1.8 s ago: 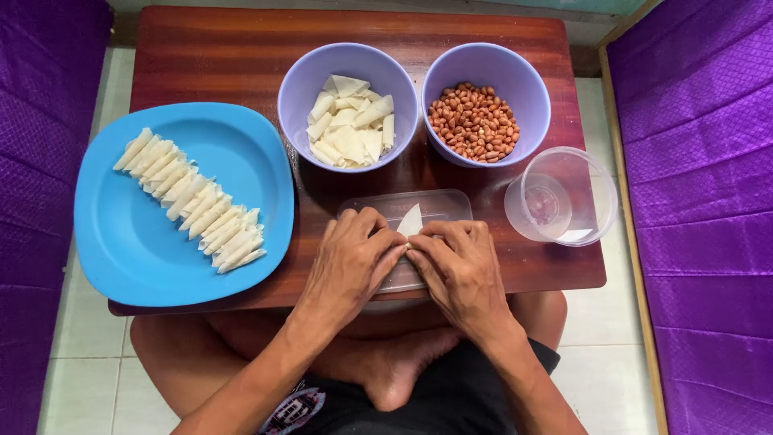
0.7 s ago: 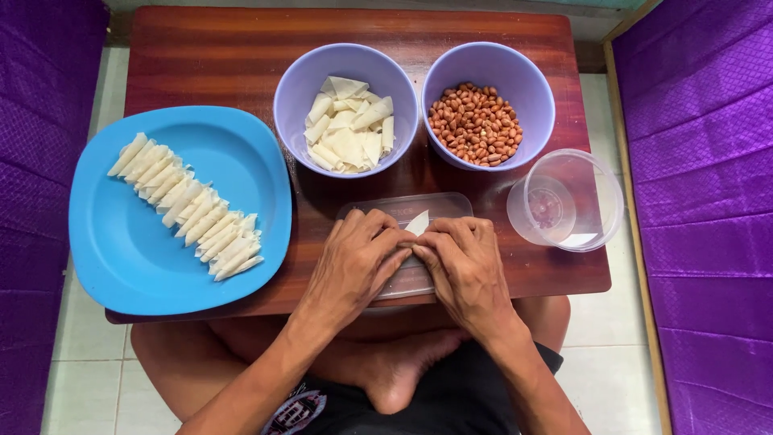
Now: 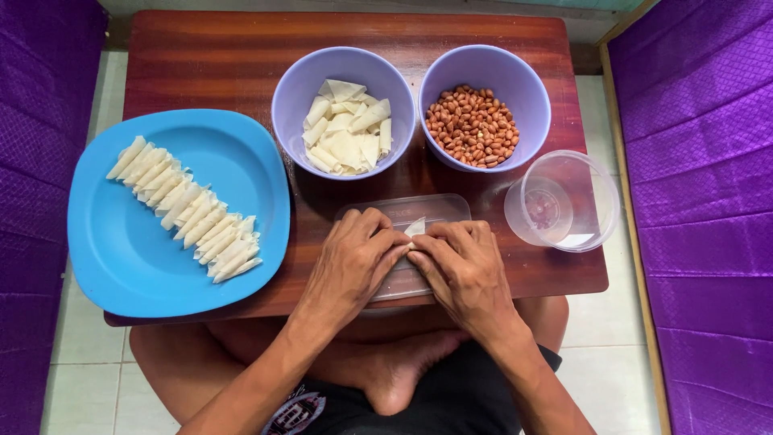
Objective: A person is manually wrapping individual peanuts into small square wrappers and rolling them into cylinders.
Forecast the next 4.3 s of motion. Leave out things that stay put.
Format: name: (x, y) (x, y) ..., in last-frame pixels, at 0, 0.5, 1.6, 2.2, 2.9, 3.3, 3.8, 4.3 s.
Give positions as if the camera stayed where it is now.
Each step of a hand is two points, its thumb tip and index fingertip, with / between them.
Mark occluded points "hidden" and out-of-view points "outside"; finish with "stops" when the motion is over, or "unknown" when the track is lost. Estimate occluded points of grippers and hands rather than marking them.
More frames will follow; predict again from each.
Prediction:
white wrapper roll: (414, 233) (410, 244) (408, 228) (408, 238) (401, 263) (399, 259) (413, 244) (416, 251)
left hand: (407, 246)/(404, 246) (423, 262)/(420, 227) (403, 243)/(402, 240) (404, 257)/(400, 250) (394, 257)/(400, 253) (397, 247)/(411, 229) (408, 262)/(409, 245) (404, 260)/(405, 256)
right hand: (413, 248)/(412, 241) (421, 248)/(415, 245) (410, 247)/(405, 237) (413, 256)/(405, 251) (417, 263)/(411, 261) (411, 249)/(402, 245) (411, 265)/(417, 228) (412, 268)/(411, 253)

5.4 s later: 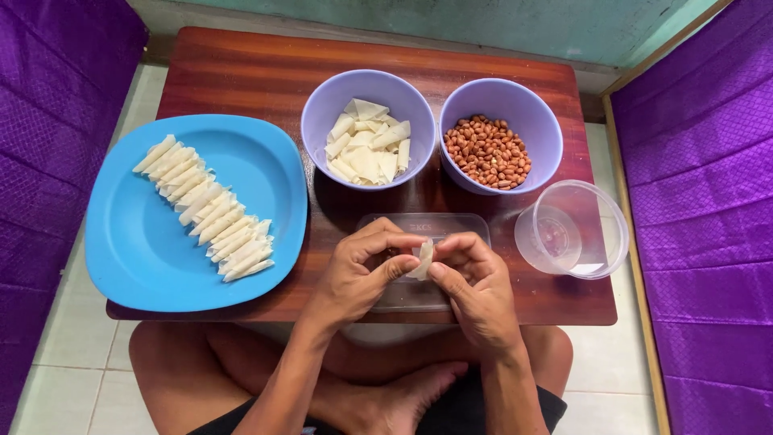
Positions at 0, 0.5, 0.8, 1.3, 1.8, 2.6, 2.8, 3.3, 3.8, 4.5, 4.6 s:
white wrapper roll: (423, 259) (440, 238) (484, 236) (481, 247) (453, 271) (234, 319) (184, 282) (168, 186) (169, 186) hidden hidden
left hand: (421, 259)/(427, 245) (442, 253)/(440, 249) (488, 249)/(483, 244) (480, 260)/(471, 229) (462, 294)/(457, 259) (232, 333)/(225, 324) (167, 296)/(166, 289) (156, 192)/(166, 195) (155, 190)/(166, 192) (224, 200)/(230, 194) (281, 195)/(289, 191)
right hand: (432, 265)/(439, 248) (530, 269)/(540, 241) (526, 263)/(565, 221) (502, 291)/(519, 256) (465, 296)/(455, 283) (269, 318)/(262, 312) (208, 281)/(202, 272) (175, 180)/(179, 173) (185, 180)/(179, 174) (342, 191)/(327, 175) (351, 201)/(352, 182)

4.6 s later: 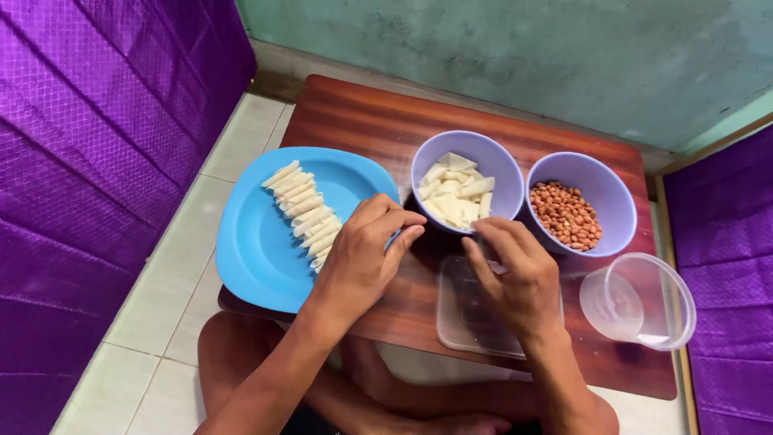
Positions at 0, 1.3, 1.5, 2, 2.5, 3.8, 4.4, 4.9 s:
small white wrapper sheet: hidden hidden (468, 209) (501, 283) (508, 313) (508, 299) stops
left hand: (422, 228)/(426, 225) (440, 206)/(441, 218) (459, 208)/(451, 211) (495, 290)/(499, 283) (517, 319)/(531, 300) (502, 296)/(504, 292) (510, 309)/(511, 291) (512, 303)/(514, 291)
right hand: (469, 242)/(474, 226) (483, 259)/(481, 252) (491, 253)/(486, 241) (532, 285)/(523, 266) (523, 315)/(518, 316) (522, 304)/(520, 294) (529, 310)/(517, 312) (517, 310)/(514, 299)

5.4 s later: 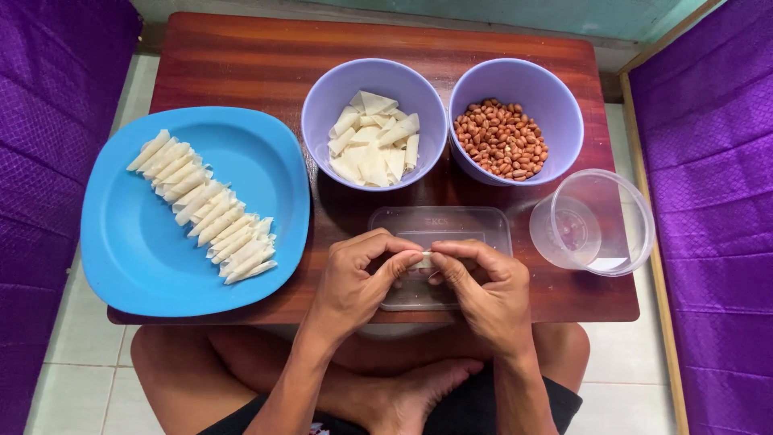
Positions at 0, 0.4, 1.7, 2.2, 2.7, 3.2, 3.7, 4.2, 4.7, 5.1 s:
small white wrapper sheet: (424, 260) (424, 259) (438, 262) (440, 260) (439, 254) (442, 259) (439, 258) (446, 269) (447, 265) (449, 258)
left hand: (419, 254)/(426, 255) (418, 254)/(425, 255) (431, 307)/(436, 280) (440, 299)/(442, 282) (443, 299)/(434, 294) (440, 292)/(430, 291) (441, 297)/(438, 280) (461, 271)/(462, 266) (454, 254)/(459, 251) (439, 246)/(457, 244)
right hand: (435, 259)/(433, 250) (440, 257)/(439, 244) (461, 302)/(449, 285) (477, 285)/(457, 271) (473, 295)/(456, 286) (474, 299)/(453, 296) (455, 299)/(459, 279) (465, 291)/(470, 251) (474, 257)/(465, 253) (475, 255)/(467, 253)

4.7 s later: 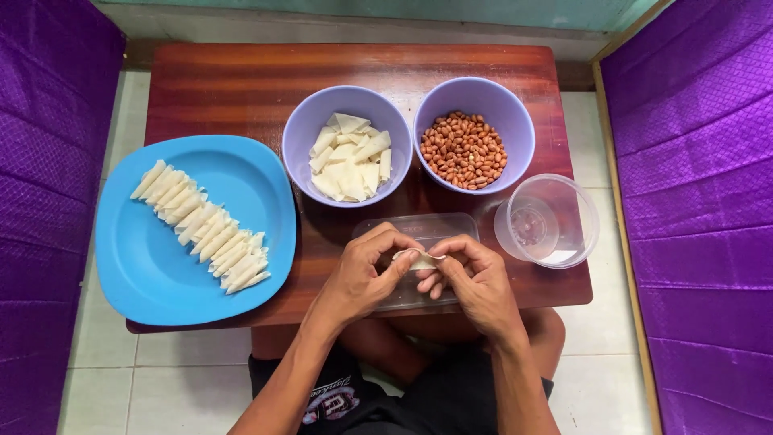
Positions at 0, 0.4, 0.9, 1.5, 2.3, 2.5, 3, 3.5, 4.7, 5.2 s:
small white wrapper sheet: (422, 260) (424, 253) (428, 256) (411, 256) (410, 245) stops
left hand: (416, 257)/(422, 254) (405, 250)/(420, 247) (416, 251)/(424, 247) (394, 236)/(402, 217) (420, 166)/(428, 154) (432, 154)/(429, 163) (434, 161)/(436, 170) (432, 167)/(437, 174) (428, 168)/(434, 172) (426, 172)/(436, 176)
right hand: (437, 256)/(430, 253) (440, 254)/(433, 252) (434, 261)/(427, 251) (424, 282)/(412, 269) (473, 155)/(461, 147) (442, 156)/(444, 150) (451, 153)/(453, 136) (489, 126)/(480, 128) (440, 143)/(441, 143) (466, 134)/(460, 134)

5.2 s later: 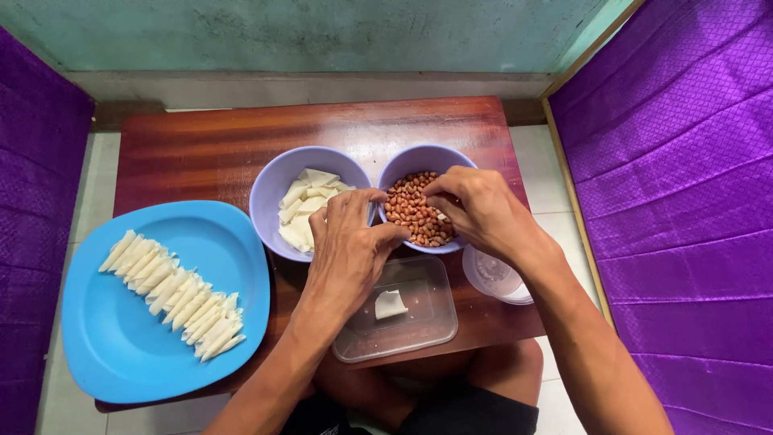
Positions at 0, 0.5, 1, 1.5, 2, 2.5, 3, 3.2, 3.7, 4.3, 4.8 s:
pinch of peanuts: (432, 201) (402, 326) hidden hidden hidden hidden hidden hidden hidden hidden hidden
left hand: (399, 238)/(409, 240) (395, 336)/(391, 322) (392, 334)/(391, 334) (396, 334)/(391, 333) (393, 333)/(394, 331) (391, 330)/(392, 324) (392, 323)/(388, 320) (393, 323)/(391, 317) (394, 320)/(391, 313) (394, 318)/(390, 308) (396, 321)/(393, 305)
right hand: (435, 201)/(429, 201) (413, 330)/(403, 328) (399, 335)/(393, 331) (399, 334)/(395, 334) (399, 327)/(400, 326) (398, 328)/(399, 327) (396, 327)/(398, 324) (397, 325)/(398, 324) (399, 315)/(396, 314) stops

